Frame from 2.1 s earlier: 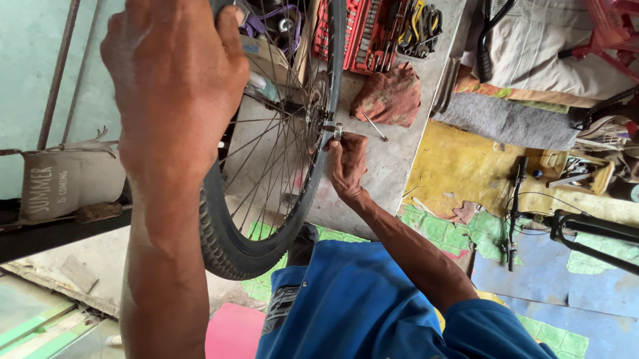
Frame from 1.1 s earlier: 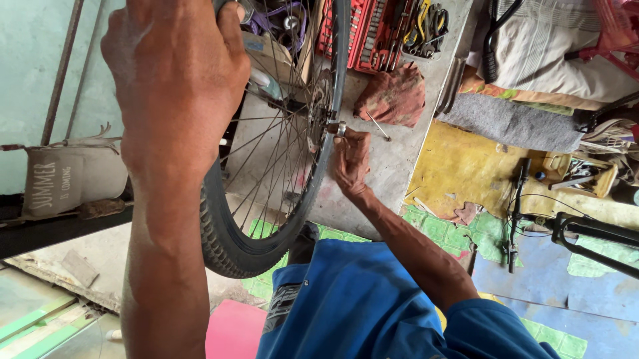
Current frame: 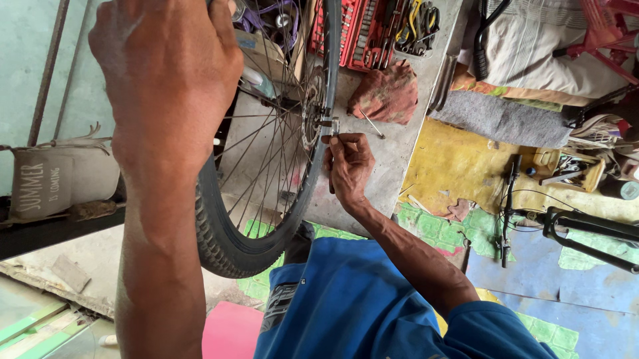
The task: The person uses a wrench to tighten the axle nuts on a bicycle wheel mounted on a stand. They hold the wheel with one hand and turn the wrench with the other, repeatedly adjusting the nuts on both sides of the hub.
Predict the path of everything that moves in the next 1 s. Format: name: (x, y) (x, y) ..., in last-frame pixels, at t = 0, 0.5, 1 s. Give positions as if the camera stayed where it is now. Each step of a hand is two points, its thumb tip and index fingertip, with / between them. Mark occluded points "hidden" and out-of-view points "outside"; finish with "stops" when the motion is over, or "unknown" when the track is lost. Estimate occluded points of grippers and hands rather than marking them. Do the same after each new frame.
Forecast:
left hand: (204, 5)/(204, 6) (206, 13)/(205, 3) (217, 9)/outside
right hand: (335, 138)/(337, 142) (334, 138)/(337, 141) (334, 132)/(334, 127)

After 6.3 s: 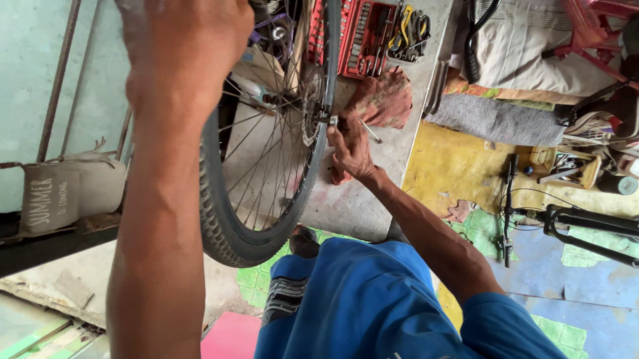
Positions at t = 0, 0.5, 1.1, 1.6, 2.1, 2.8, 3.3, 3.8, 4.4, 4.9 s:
bicycle wheel with disc rotor: hidden hidden (284, 113) (279, 112) (278, 110) (284, 114) (284, 117) (275, 115) (278, 102) (279, 108)
ratchet wrench with red-black handle: (334, 143) (337, 146) (337, 150) (334, 145) (341, 147) (323, 160) (328, 160) (358, 171) (344, 181) (344, 181)
small silver spanner: (369, 131) (369, 131) (369, 131) (369, 131) (369, 131) (369, 131) (369, 131) (369, 131) (375, 121) (340, 116)
right hand: (330, 129)/(335, 114) (330, 124)/(332, 119) (327, 120)/(327, 125) (325, 121)/(326, 125) (341, 124)/(341, 127) (329, 118)/(331, 132) (330, 115)/(335, 121) (346, 138)/(353, 148) (365, 130)/(367, 114) (347, 134)/(345, 125)

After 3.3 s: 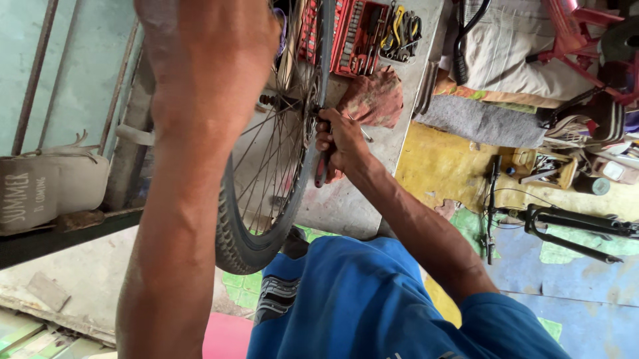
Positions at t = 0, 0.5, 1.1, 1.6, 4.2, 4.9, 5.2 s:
bicycle wheel with disc rotor: (281, 112) (271, 110) (275, 96) (275, 102) stops
ratchet wrench with red-black handle: (323, 158) (350, 169) (336, 181) stops
small silver spanner: (365, 135) (365, 135) (369, 119) (342, 111) (336, 110) (344, 100) (344, 102)
left hand: (239, 26)/(246, 13) (224, 8)/(221, 6) outside outside outside outside outside/(189, 2)
right hand: (323, 112)/(328, 118) (337, 136)/(344, 146) (356, 129)/(358, 113) (340, 132)/(338, 123) (336, 113)/(328, 112) (330, 110)/(325, 104) (330, 111)/(325, 104)

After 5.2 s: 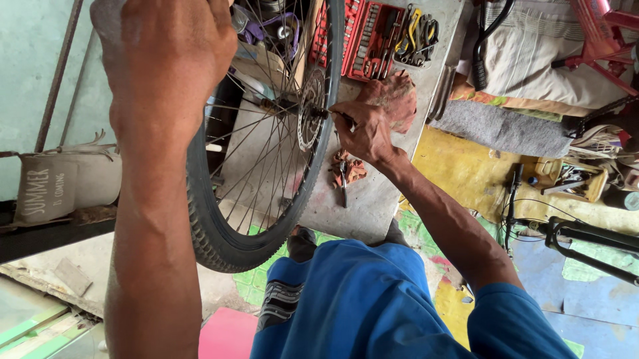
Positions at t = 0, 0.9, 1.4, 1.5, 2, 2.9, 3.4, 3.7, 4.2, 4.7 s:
bicycle wheel with disc rotor: (278, 114) (277, 117) (278, 116) (278, 117) (279, 116) (273, 118) (272, 122) (271, 122) (263, 119) (264, 117)
small silver spanner: (337, 113) (336, 115) (339, 110) (339, 111) (340, 107) (333, 124) (331, 128) (330, 127) (324, 124) (324, 132)
left hand: (193, 5)/(194, 12) (183, 8)/(182, 16) (188, 4)/(188, 20) (188, 7)/(188, 22) (188, 8)/(183, 16) (165, 67)/outside (178, 74)/outside (181, 67)/outside (133, 69)/(106, 16) (138, 61)/(111, 27)
right hand: (339, 116)/(334, 109) (338, 110)/(333, 108) (342, 112)/(336, 106) (340, 111)/(335, 106) (339, 108)/(333, 107) (332, 129)/(327, 124) (330, 133)/(326, 127) (332, 129)/(324, 130) (323, 128)/(314, 121) (322, 137)/(315, 129)

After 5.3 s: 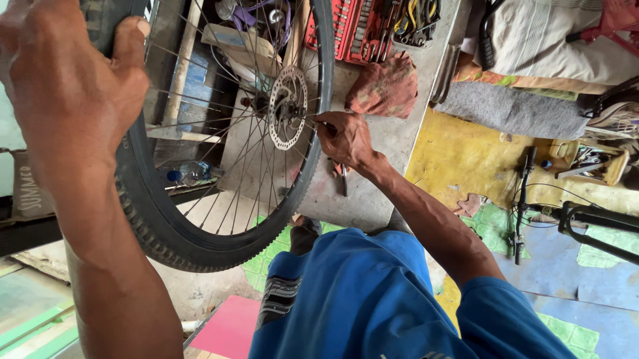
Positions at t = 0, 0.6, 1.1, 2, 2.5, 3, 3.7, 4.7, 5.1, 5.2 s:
bicycle wheel with disc rotor: (254, 108) (253, 107) (255, 101) (259, 102) (258, 108) (264, 108) stops
ratchet wrench with red-black handle: (343, 177) (343, 177) (343, 177) (343, 177) (345, 172) (354, 164) (329, 149) (322, 152) stops
small silver spanner: (315, 120) (310, 120) (372, 142) (369, 156) stops
left hand: (121, 51)/(95, 26) (126, 48)/(95, 11) (133, 28)/outside (155, 27)/outside (186, 17)/outside (186, 16)/(163, 1) (195, 14)/outside (181, 1)/(191, 5) (181, 11)/(193, 21) (178, 10)/(191, 23)
right hand: (322, 124)/(314, 117) (319, 125)/(314, 119) (367, 138)/(364, 140) (344, 160)/(348, 157) (333, 157)/(347, 148) (351, 141)/(346, 142) (335, 126)/(341, 103) (330, 121)/(336, 114) (327, 115)/(337, 114) (328, 112)/(336, 111)

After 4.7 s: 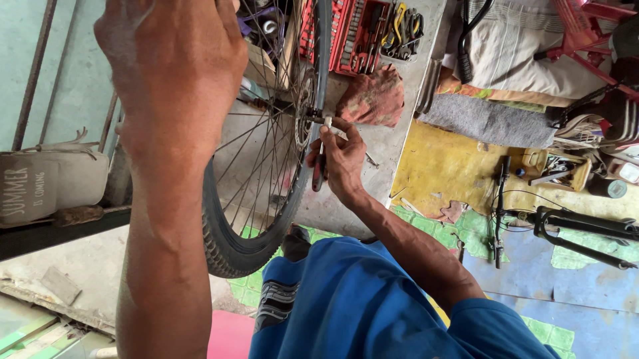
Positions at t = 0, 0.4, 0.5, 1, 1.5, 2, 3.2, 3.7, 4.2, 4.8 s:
bicycle wheel with disc rotor: (277, 115) (275, 113) (274, 114) (271, 114) (273, 112) (269, 116) (262, 128) (260, 127) (264, 122) (257, 122)
left hand: (197, 5)/(207, 9) (196, 14)/(208, 24) (193, 13)/(205, 26) (185, 32)/(202, 35) (188, 29)/(202, 32) (211, 21)/(221, 24) (202, 22)/(186, 4) (194, 14)/(186, 13) (198, 2)/(199, 12) (182, 2)/(189, 15)
right hand: (324, 128)/(329, 122) (322, 122)/(330, 121) (323, 119)/(330, 119) (320, 125)/(330, 119) (327, 125)/(324, 124) (325, 136)/(321, 140) (319, 128)/(320, 126) (317, 127)/(323, 121) (321, 120)/(329, 123) (321, 124)/(327, 125)

